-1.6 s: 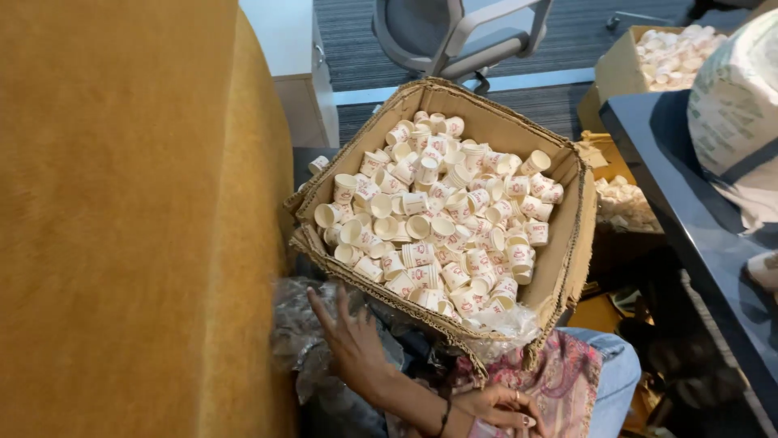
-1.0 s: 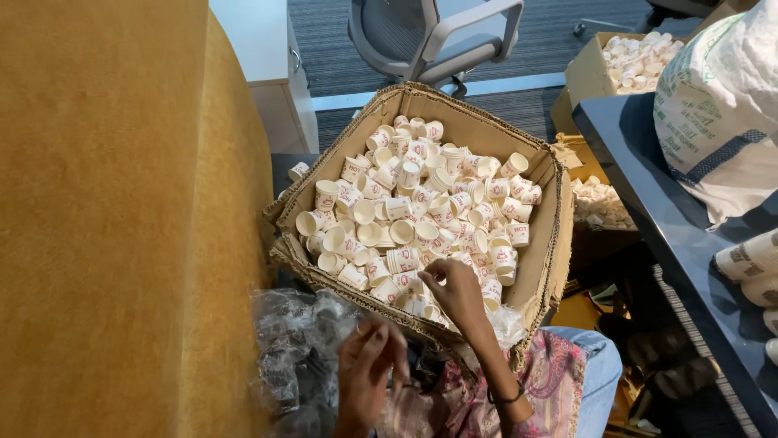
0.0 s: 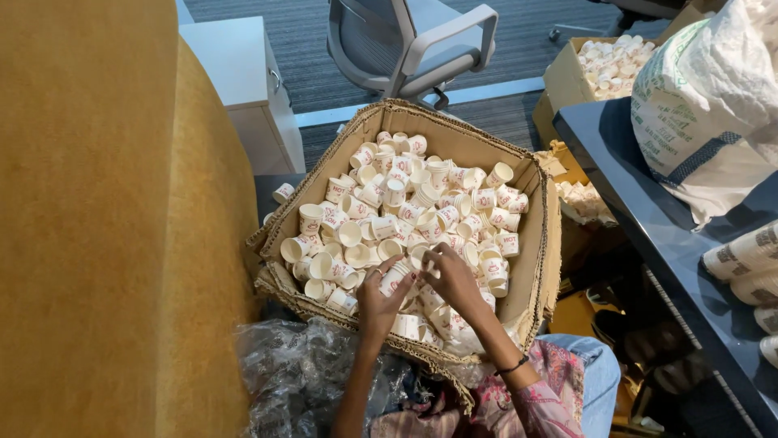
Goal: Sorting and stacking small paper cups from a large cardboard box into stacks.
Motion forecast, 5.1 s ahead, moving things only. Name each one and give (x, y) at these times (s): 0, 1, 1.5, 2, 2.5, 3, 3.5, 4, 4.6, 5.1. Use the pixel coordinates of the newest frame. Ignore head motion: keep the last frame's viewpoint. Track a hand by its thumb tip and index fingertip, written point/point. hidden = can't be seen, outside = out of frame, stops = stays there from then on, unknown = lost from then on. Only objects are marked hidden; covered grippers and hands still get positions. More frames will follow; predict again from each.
tall stack of paper cups: (395, 280) (375, 290) (403, 287) (394, 296) (419, 306) (420, 309) (422, 306) (419, 306) (429, 311) (431, 319)
left hand: (411, 275)/(399, 255) (384, 277)/(378, 266) (416, 289)/(408, 258) (405, 289)/(395, 274) (442, 319)/(410, 263) (436, 312)/(424, 281) (434, 314)/(426, 278) (433, 310)/(417, 268) (438, 318)/(433, 278) (440, 326)/(437, 289)
right hand: (419, 271)/(424, 258) (406, 282)/(407, 262) (427, 284)/(422, 282) (421, 348)/(403, 326) (444, 298)/(437, 292) (440, 313)/(446, 313) (443, 293)/(438, 290) (457, 284)/(456, 276) (425, 215)/(427, 200) (388, 190)/(396, 174)

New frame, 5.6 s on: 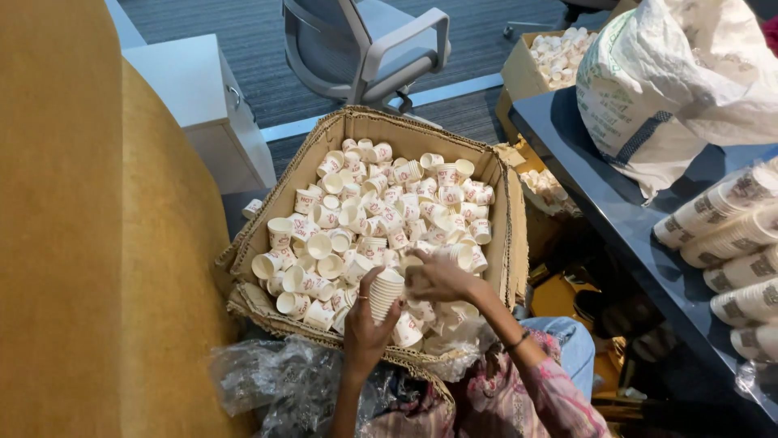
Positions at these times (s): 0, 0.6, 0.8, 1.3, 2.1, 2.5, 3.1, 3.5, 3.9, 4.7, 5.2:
tall stack of paper cups: (385, 296) (405, 310) (405, 315) (397, 305) (405, 314) (402, 310) (397, 305) (437, 346) (496, 378) (475, 384) (458, 383)
left hand: (397, 298)/(379, 268) (418, 319)/(402, 275) (417, 326)/(410, 284) (407, 312)/(396, 278) (419, 330)/(403, 280) (417, 325)/(397, 276) (409, 318)/(371, 273) (450, 372)/(428, 314) (452, 358)/(447, 330) (410, 336)/(405, 318) (450, 401)/(461, 391)
right hand: (409, 301)/(410, 287) (450, 288)/(448, 278) (427, 309)/(417, 291) (421, 326)/(428, 296) (450, 308)/(433, 274) (429, 317)/(431, 282) (447, 292)/(445, 284) (450, 367)/(461, 325) (470, 408)/(497, 355) (464, 408)/(490, 371) (453, 406)/(471, 372)

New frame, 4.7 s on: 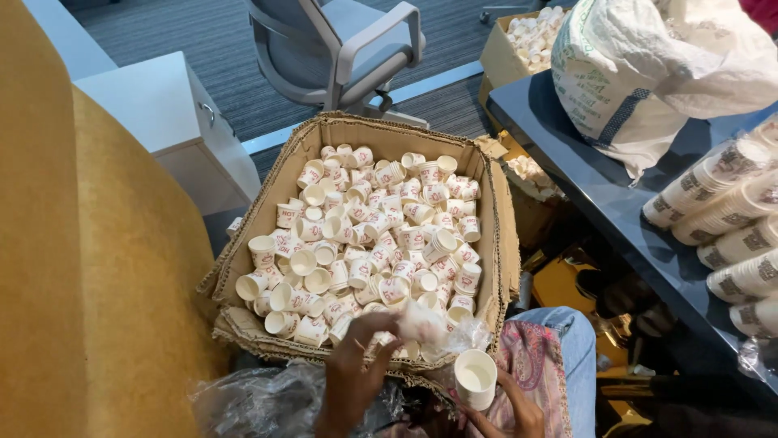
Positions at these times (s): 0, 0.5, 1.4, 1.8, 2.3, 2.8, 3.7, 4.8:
tall stack of paper cups: (475, 380) (456, 382) (454, 374) (439, 307) (413, 311) (438, 294) (428, 294) (438, 280)
left hand: (403, 339)/(396, 321) (446, 402)/(457, 391) (303, 259)/(301, 259) (335, 298)/(331, 290) (381, 301)/(379, 297) (342, 294)/(331, 286) (364, 265)/(367, 246) (386, 280)/(391, 257)
right hand: (466, 405)/(490, 365) (455, 404)/(470, 368) (445, 399)/(472, 361) (430, 330)/(448, 290) (431, 323)/(430, 287) (424, 320)/(439, 286) (422, 328)/(438, 289) (425, 331)/(444, 285)

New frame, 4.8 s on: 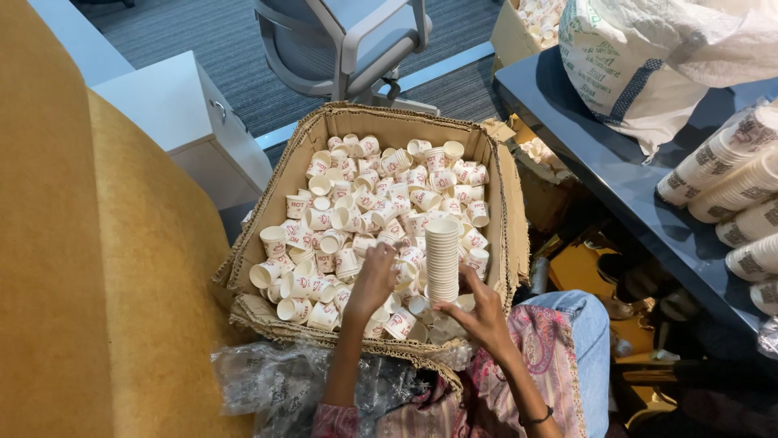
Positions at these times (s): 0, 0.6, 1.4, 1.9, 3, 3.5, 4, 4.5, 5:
tall stack of paper cups: (442, 262) (437, 266) (417, 290) (416, 295) (431, 313) (446, 334) (513, 331) (526, 353) (507, 389)
clear plastic sleeve: hidden hidden hidden hidden hidden hidden (292, 392) (326, 288) (340, 325)
left hand: (393, 264)/(397, 242) (406, 273)/(395, 244) (375, 242)/(366, 236) (394, 267)/(384, 253) (398, 339)/(426, 283) (409, 383)/(433, 317) (312, 384)/(294, 378) (361, 342)/(368, 329) (394, 360)/(393, 348)
right hand: (432, 310)/(449, 266) (434, 310)/(446, 269) (433, 318)/(442, 279) (435, 320)/(440, 284) (446, 324)/(453, 280) (451, 372)/(459, 300) (514, 307)/(497, 287) (535, 337)/(525, 312) (510, 366)/(493, 343)

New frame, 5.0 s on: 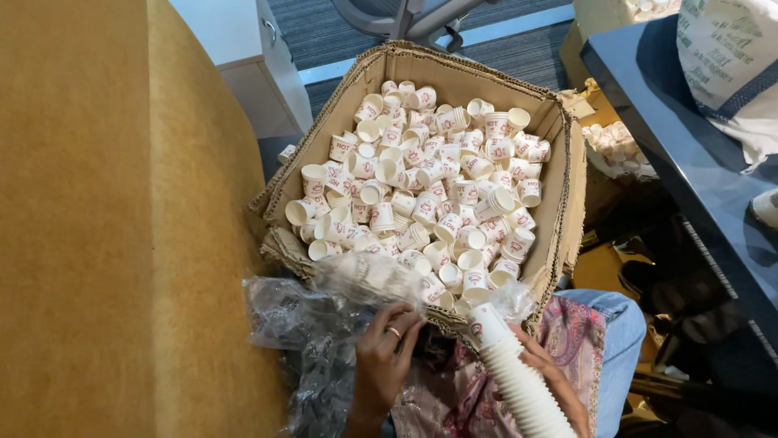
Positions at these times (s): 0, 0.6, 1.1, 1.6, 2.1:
tall stack of paper cups: (520, 377) (539, 374) (508, 384) (506, 365) (523, 322)
clear plastic sleeve: (371, 280) (458, 255) (494, 267) (491, 262) (524, 318)
left hand: (419, 325)/(419, 313) (427, 321)/(436, 295) (456, 333)/(472, 306) (474, 366)/(504, 335) (525, 418)/(531, 402)
right hand: (528, 355)/(515, 330) (553, 365)/(540, 329) (515, 393)/(502, 359) (491, 403)/(522, 348) (507, 347)/(566, 326)

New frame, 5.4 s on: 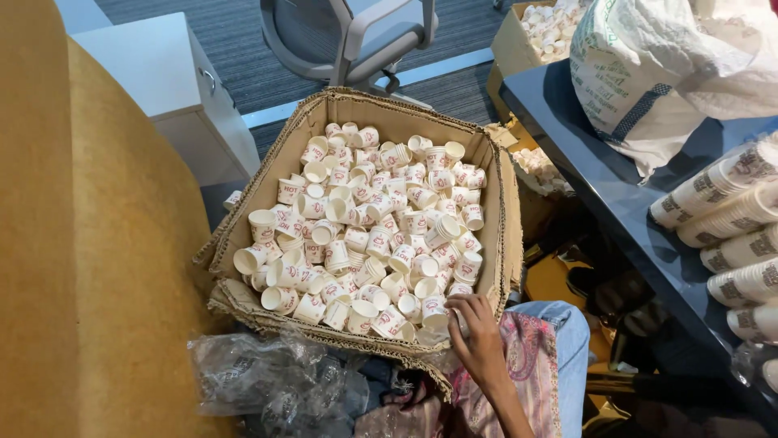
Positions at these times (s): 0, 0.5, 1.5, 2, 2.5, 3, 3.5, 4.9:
short stack of paper cups: (441, 232) (445, 244) (377, 300) (394, 298) (381, 301) (384, 305) (373, 294) (372, 297)
right hand: (451, 316)/(449, 305) (441, 249)/(444, 242) (416, 279)/(429, 252) (404, 303)/(402, 298) (418, 320)/(424, 287) (442, 274)/(439, 266) (402, 311)/(406, 283) (430, 320)/(414, 298)

